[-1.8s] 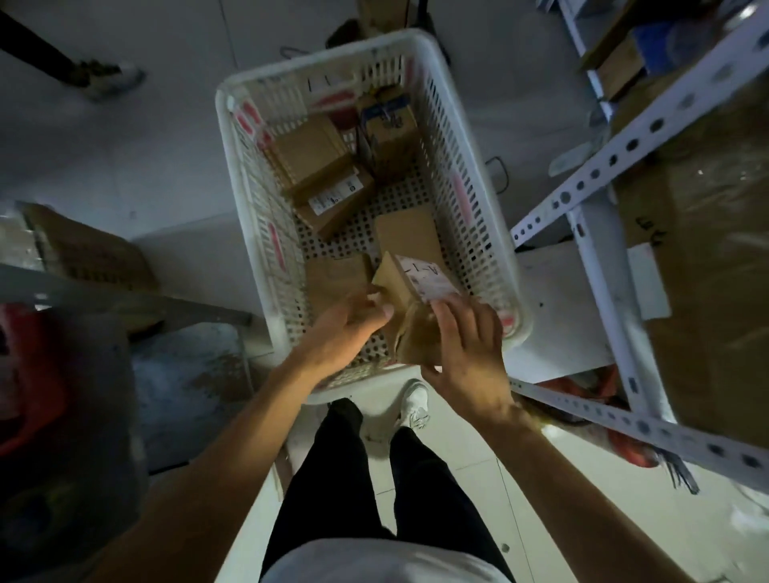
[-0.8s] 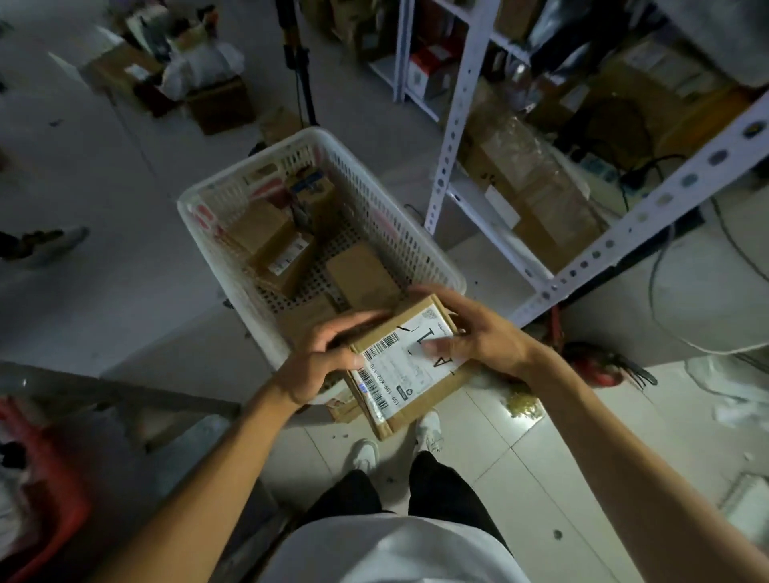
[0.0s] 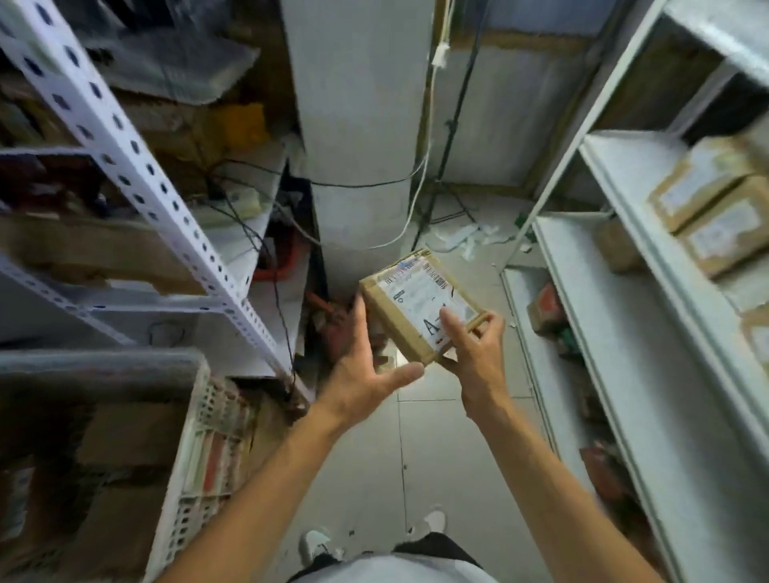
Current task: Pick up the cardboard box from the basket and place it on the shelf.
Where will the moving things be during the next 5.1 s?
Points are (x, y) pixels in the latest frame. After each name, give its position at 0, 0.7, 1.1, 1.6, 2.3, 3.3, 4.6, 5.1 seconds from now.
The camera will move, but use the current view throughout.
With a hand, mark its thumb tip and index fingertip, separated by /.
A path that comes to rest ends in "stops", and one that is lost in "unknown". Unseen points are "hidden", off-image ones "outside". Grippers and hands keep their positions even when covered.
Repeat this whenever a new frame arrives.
small cardboard box labeled A-1: (423, 307) outside outside outside outside outside hidden hidden
left hand: (429, 367)/(360, 286) (727, 219)/(744, 113) outside outside outside (755, 142)/outside (443, 255)/(415, 230) (270, 475)/(215, 456)
right hand: (440, 312)/(462, 314) outside outside outside outside outside (486, 241)/(467, 201) (349, 401)/(306, 360)

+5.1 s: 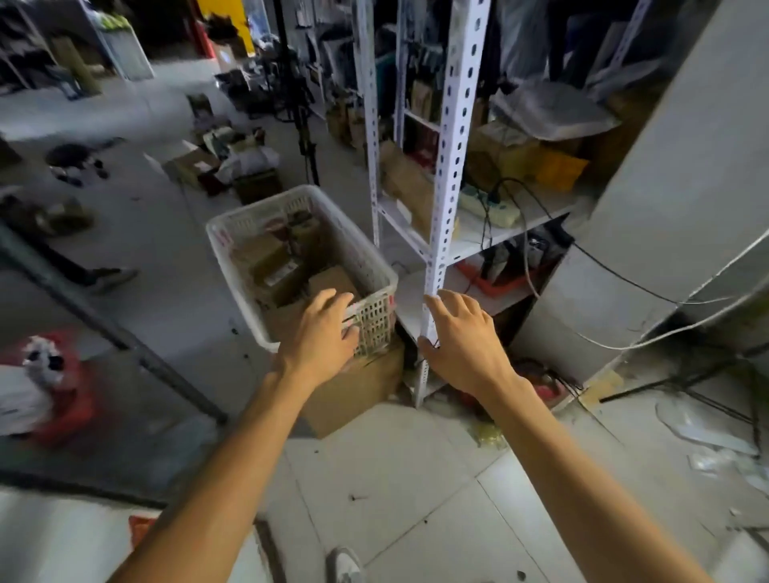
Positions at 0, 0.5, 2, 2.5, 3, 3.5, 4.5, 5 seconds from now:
larger cardboard box labeled A-1: (333, 285) (333, 285) (333, 285) (329, 281) (315, 262) (240, 271) (230, 293) (251, 280)
left hand: (353, 325)/(347, 292) (267, 330)/(257, 297) (314, 292)/(306, 279) (331, 297)/(312, 288) (313, 276)/(294, 261) (235, 296)/(205, 277) (266, 299)/(218, 287) (250, 287)/(227, 284)
right hand: (420, 339)/(426, 296) (325, 328)/(330, 287) (340, 290)/(346, 276) (335, 302)/(341, 284) (320, 282)/(338, 264) (244, 292)/(268, 269) (260, 289)/(259, 307) (258, 288)/(270, 289)

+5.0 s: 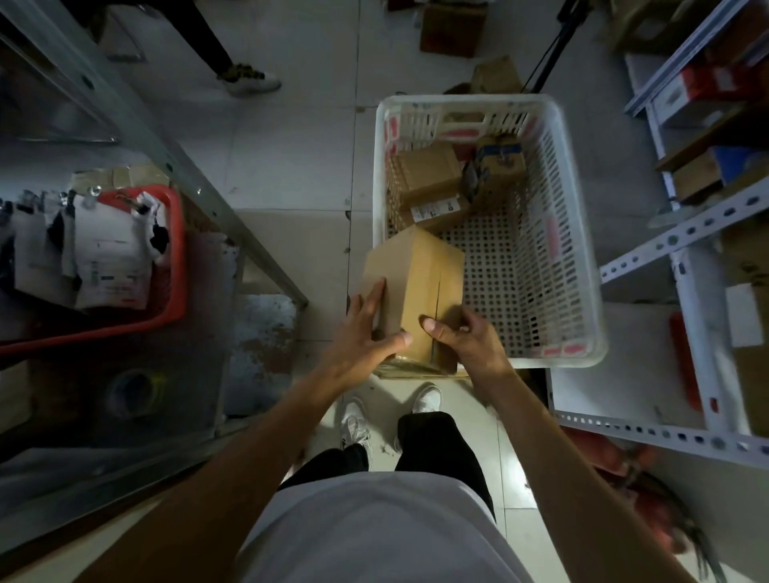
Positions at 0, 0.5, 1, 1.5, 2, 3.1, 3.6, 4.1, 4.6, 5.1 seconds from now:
larger cardboard box labeled A-1: (415, 297) (397, 312) (369, 314) (421, 340) (573, 471) outside outside hidden hidden hidden
left hand: (414, 336)/(378, 278) (397, 355)/(382, 288) (392, 373)/(340, 294) (387, 386)/(388, 307) (513, 477)/(539, 407) outside unknown
right hand: (421, 328)/(432, 318) (396, 346)/(414, 312) (391, 346)/(394, 325) (413, 390)/(446, 342) (602, 515)/(695, 477) unknown

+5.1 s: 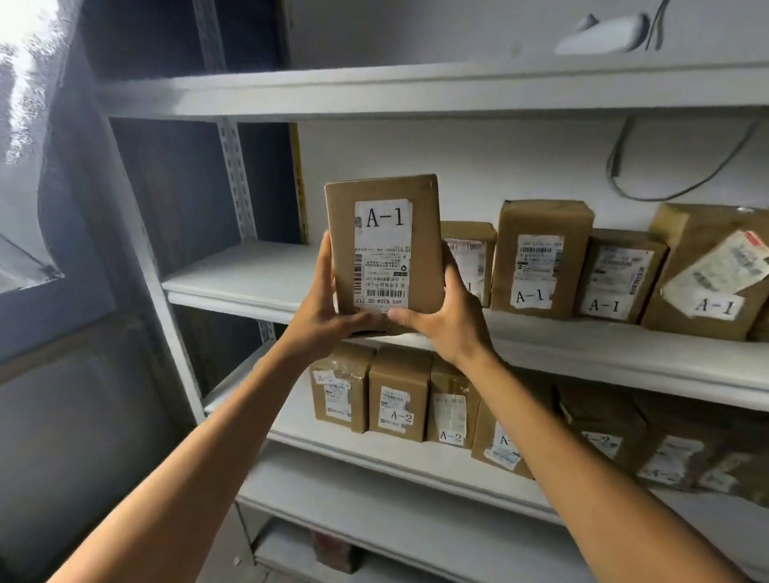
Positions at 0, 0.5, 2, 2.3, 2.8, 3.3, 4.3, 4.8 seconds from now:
left hand: (381, 314)/(336, 233) (363, 295)/(336, 231) (494, 316)/(503, 278) (696, 375)/(711, 322) unknown
right hand: (384, 313)/(423, 265) (374, 295)/(411, 254) (561, 345)/(591, 309) outside unknown

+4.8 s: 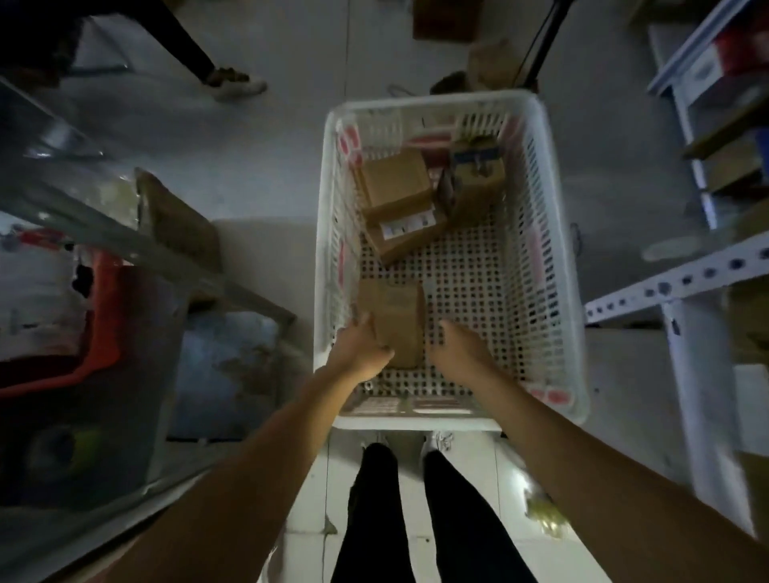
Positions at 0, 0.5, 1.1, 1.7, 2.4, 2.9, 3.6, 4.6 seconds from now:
cardboard box labeled A-2: (392, 321) (395, 324) (427, 305) (428, 438) outside hidden hidden hidden
left hand: (390, 346)/(378, 312) (400, 326)/(366, 297) (422, 292)/(402, 263) (369, 485)/(378, 397) outside unknown
right hand: (418, 343)/(434, 331) (396, 329)/(417, 313) (460, 306)/(468, 303) (426, 525)/(485, 461) outside unknown

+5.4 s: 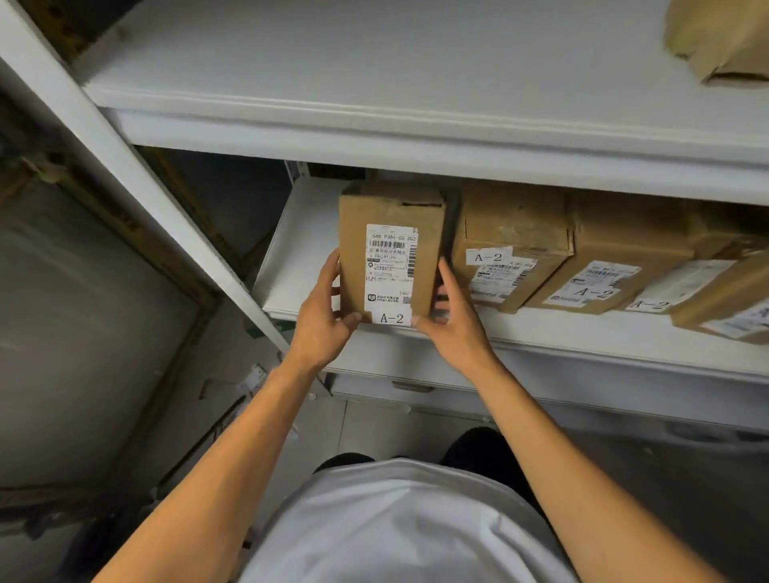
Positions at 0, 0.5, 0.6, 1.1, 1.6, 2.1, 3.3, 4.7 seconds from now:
cardboard box labeled A-2: (389, 256) (405, 243) (404, 242) (378, 262) (378, 262) hidden hidden hidden
left hand: (360, 314)/(343, 248) (372, 328)/(356, 268) (367, 325)/(354, 264) (473, 379)/(466, 337) outside outside unknown
right hand: (412, 321)/(441, 260) (414, 326)/(442, 280) (415, 325)/(439, 282) (527, 385)/(538, 345) outside outside unknown

